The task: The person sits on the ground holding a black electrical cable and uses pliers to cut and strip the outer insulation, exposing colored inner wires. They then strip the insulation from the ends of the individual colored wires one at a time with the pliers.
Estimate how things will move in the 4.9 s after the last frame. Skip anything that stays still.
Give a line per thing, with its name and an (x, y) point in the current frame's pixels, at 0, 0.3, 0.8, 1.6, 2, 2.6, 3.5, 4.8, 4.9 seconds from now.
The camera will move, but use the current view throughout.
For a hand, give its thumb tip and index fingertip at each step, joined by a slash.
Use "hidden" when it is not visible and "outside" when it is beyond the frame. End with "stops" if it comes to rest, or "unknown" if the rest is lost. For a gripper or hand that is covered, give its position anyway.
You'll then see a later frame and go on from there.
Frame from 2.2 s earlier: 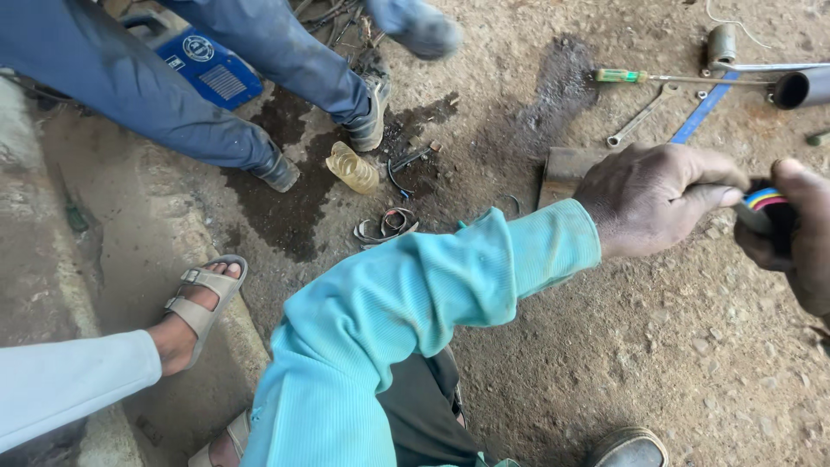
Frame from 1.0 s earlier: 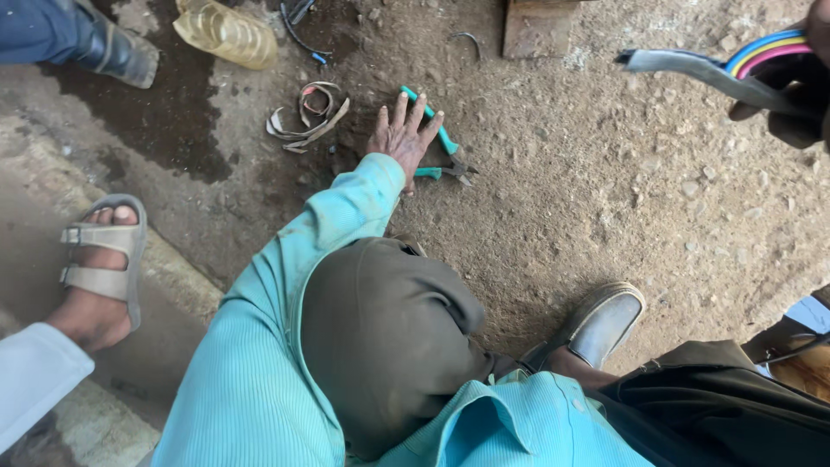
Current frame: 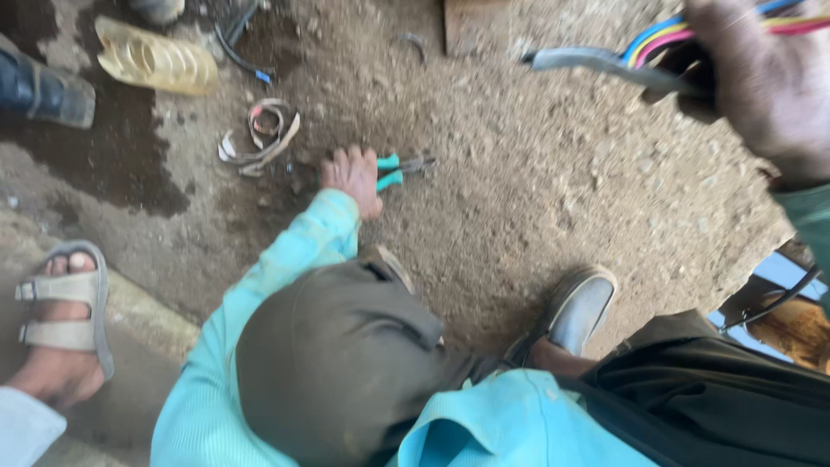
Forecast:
green-handled cutting pliers: (392, 169) (430, 149) (559, 65) (553, 67) (546, 60) (561, 35) (551, 61) (498, 65) (476, 84)
dark electrical cable with colored inner wires: (642, 62) (671, 24) outside outside outside outside outside outside (695, 8)
left hand: (369, 198)/(365, 163) (436, 182)/(416, 182) (534, 132)/(550, 58) (515, 120)/(553, 40) (539, 120)/(522, 87) (542, 84)/(520, 80) (523, 131)/(538, 33) (522, 102)/(515, 100) (504, 111)/(500, 108)
right hand: outside/(674, 40) outside/(672, 40) outside outside/(701, 13) outside/(692, 3) outside outside outside/(677, 17) outside/(670, 38)

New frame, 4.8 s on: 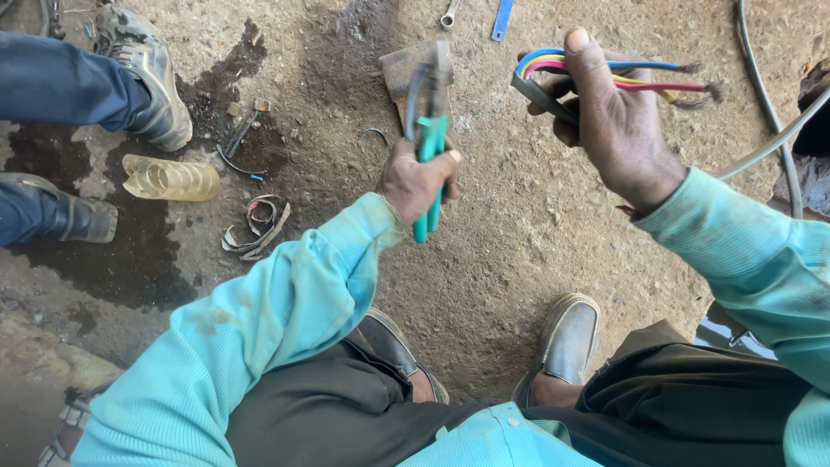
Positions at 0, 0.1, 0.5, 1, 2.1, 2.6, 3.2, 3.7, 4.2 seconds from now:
green-handled cutting pliers: (432, 136) (422, 153) (425, 180) (493, 64) (471, 135) (477, 127) (465, 127) (469, 125) (459, 116)
dark electrical cable with colored inner wires: (545, 67) (547, 76) (554, 85) (548, 131) (589, 107) (589, 109) (572, 115) (572, 107) (586, 100)
left hand: (458, 160)/(453, 159) (449, 170)/(447, 168) (438, 205)/(433, 199) (444, 104)/outside (473, 181)/(467, 124) (483, 169)/(467, 161) (470, 152)/(453, 156) (468, 163)/(451, 169) (457, 153)/(440, 145)
right hand: (582, 38)/(541, 83) (586, 43)/(543, 98) (546, 85)/(534, 90) (532, 134)/(512, 161) (543, 87)/(538, 83) (539, 81)/(527, 74) (528, 94)/(525, 97) (535, 81)/(527, 82) (547, 69)/(532, 73)

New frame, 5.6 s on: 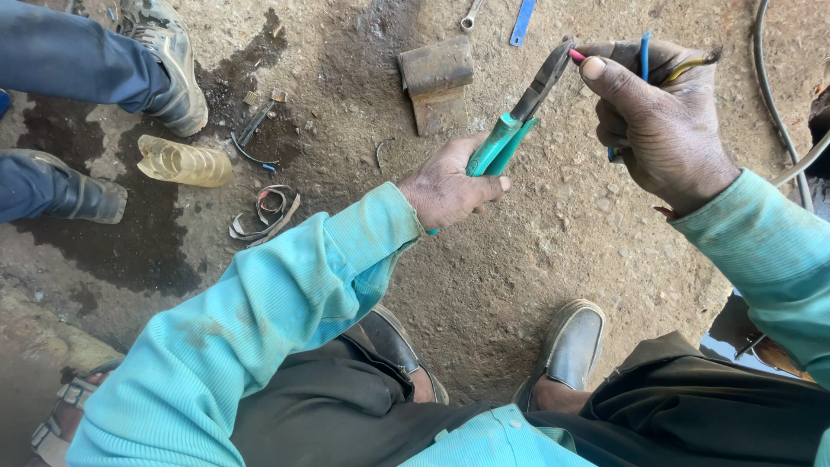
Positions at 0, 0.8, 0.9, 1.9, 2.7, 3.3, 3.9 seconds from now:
green-handled cutting pliers: (511, 127) (503, 120) (503, 121) (493, 103) (481, 113) (511, 135) (506, 132)
dark electrical cable with colored inner wires: (638, 88) (629, 89) (627, 88) (585, 141) (580, 113) (630, 91) (633, 84)
left hand: (508, 183)/(507, 143) (504, 172)/(493, 155) (516, 165)/(498, 159) (453, 144)/(475, 60) (459, 151)/(461, 121) (498, 194)/(501, 157) (490, 186)/(497, 128)
right hand: (594, 72)/(585, 64) (577, 74)/(570, 66) (576, 73)/(569, 65) (557, 118)/(522, 158) (528, 150)/(534, 110) (577, 93)/(582, 87) (573, 87)/(580, 96)

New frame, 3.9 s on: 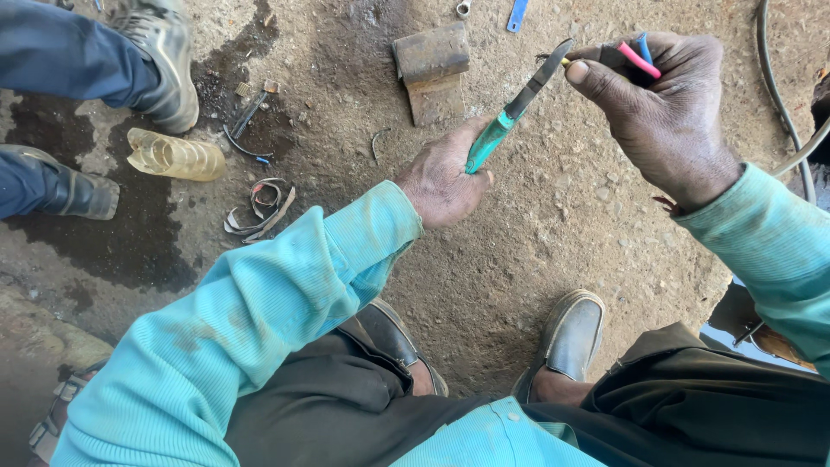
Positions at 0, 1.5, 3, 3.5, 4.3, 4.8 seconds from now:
green-handled cutting pliers: (504, 121) (401, 229) hidden (395, 241) stops
dark electrical cable with colored inner wires: (634, 67) (619, 93) outside outside (603, 45) (591, 88)
left hand: (488, 175)/(495, 116) (385, 249)/(377, 236) outside outside outside (597, 48)/(614, 49)
right hand: (573, 71)/(580, 81) outside/(568, 40) outside (523, 31)/(502, 29) (544, 59)/(532, 61) (532, 135)/(530, 130)

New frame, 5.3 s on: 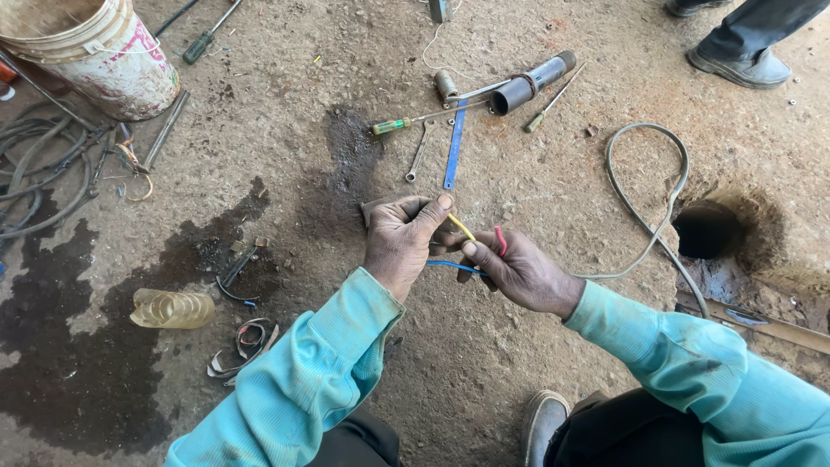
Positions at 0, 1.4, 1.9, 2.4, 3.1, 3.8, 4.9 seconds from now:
green-handled cutting pliers: (372, 368) (372, 368) (372, 368) (362, 367) (374, 361) (427, 232) (463, 259)
dark electrical cable with colored inner wires: (480, 249) (454, 284) (456, 265) (520, 273) (509, 265) (545, 218) (560, 225)
left hand: (447, 198)/(452, 217) (446, 229)/(455, 273) (442, 220)/(452, 216) (361, 373)/(343, 341) (367, 396)/(352, 368) (437, 302)/(451, 265) (440, 304)/(451, 265)
right hand: (467, 249)/(449, 257) (437, 302)/(451, 323) (444, 282)/(458, 305) (490, 258)/(482, 260) (478, 266)/(469, 267) (506, 212)/(504, 216) (516, 215)/(513, 218)

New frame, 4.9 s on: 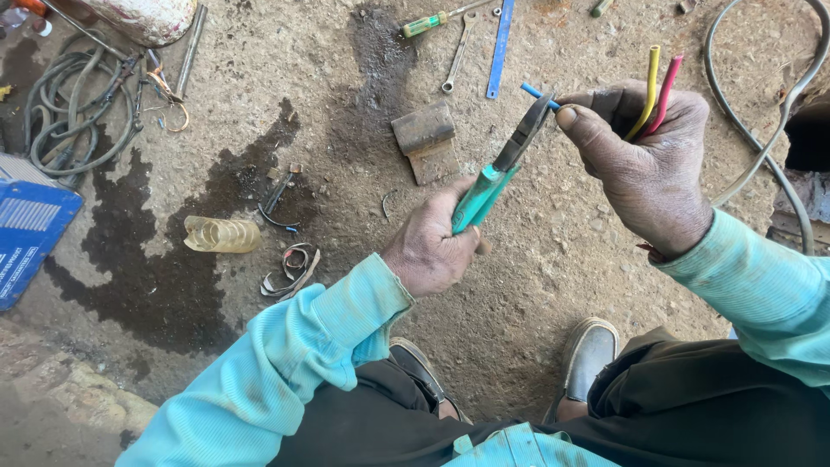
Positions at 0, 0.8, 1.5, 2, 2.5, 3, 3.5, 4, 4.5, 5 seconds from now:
green-handled cutting pliers: (495, 175) (499, 169) (494, 166) (495, 141) (515, 111) (501, 160) (492, 184) (477, 125) (483, 144) (481, 199)
dark electrical cable with colored inner wires: (629, 125) (632, 122) (622, 128) (645, 108) (679, 93) (657, 103) (603, 129) (624, 115) (621, 115) (580, 143)
left hand: (471, 229)/(486, 184) (478, 222)/(489, 160) (500, 207)/(487, 187) (483, 165)/(481, 140) (486, 115)/(493, 46) (501, 178)/(495, 161) (489, 223)/(479, 217) (461, 130)/(461, 76) (478, 149)/(474, 127) (482, 255)/(485, 235)
right hand: (567, 113)/(563, 119) (567, 110)/(567, 116) (554, 113)/(561, 119) (569, 100)/(574, 120) (619, 118)/(621, 131) (568, 110)/(573, 113) (545, 117)/(563, 118) (581, 134)/(570, 144) (562, 133)/(562, 137) (524, 136)/(540, 130)

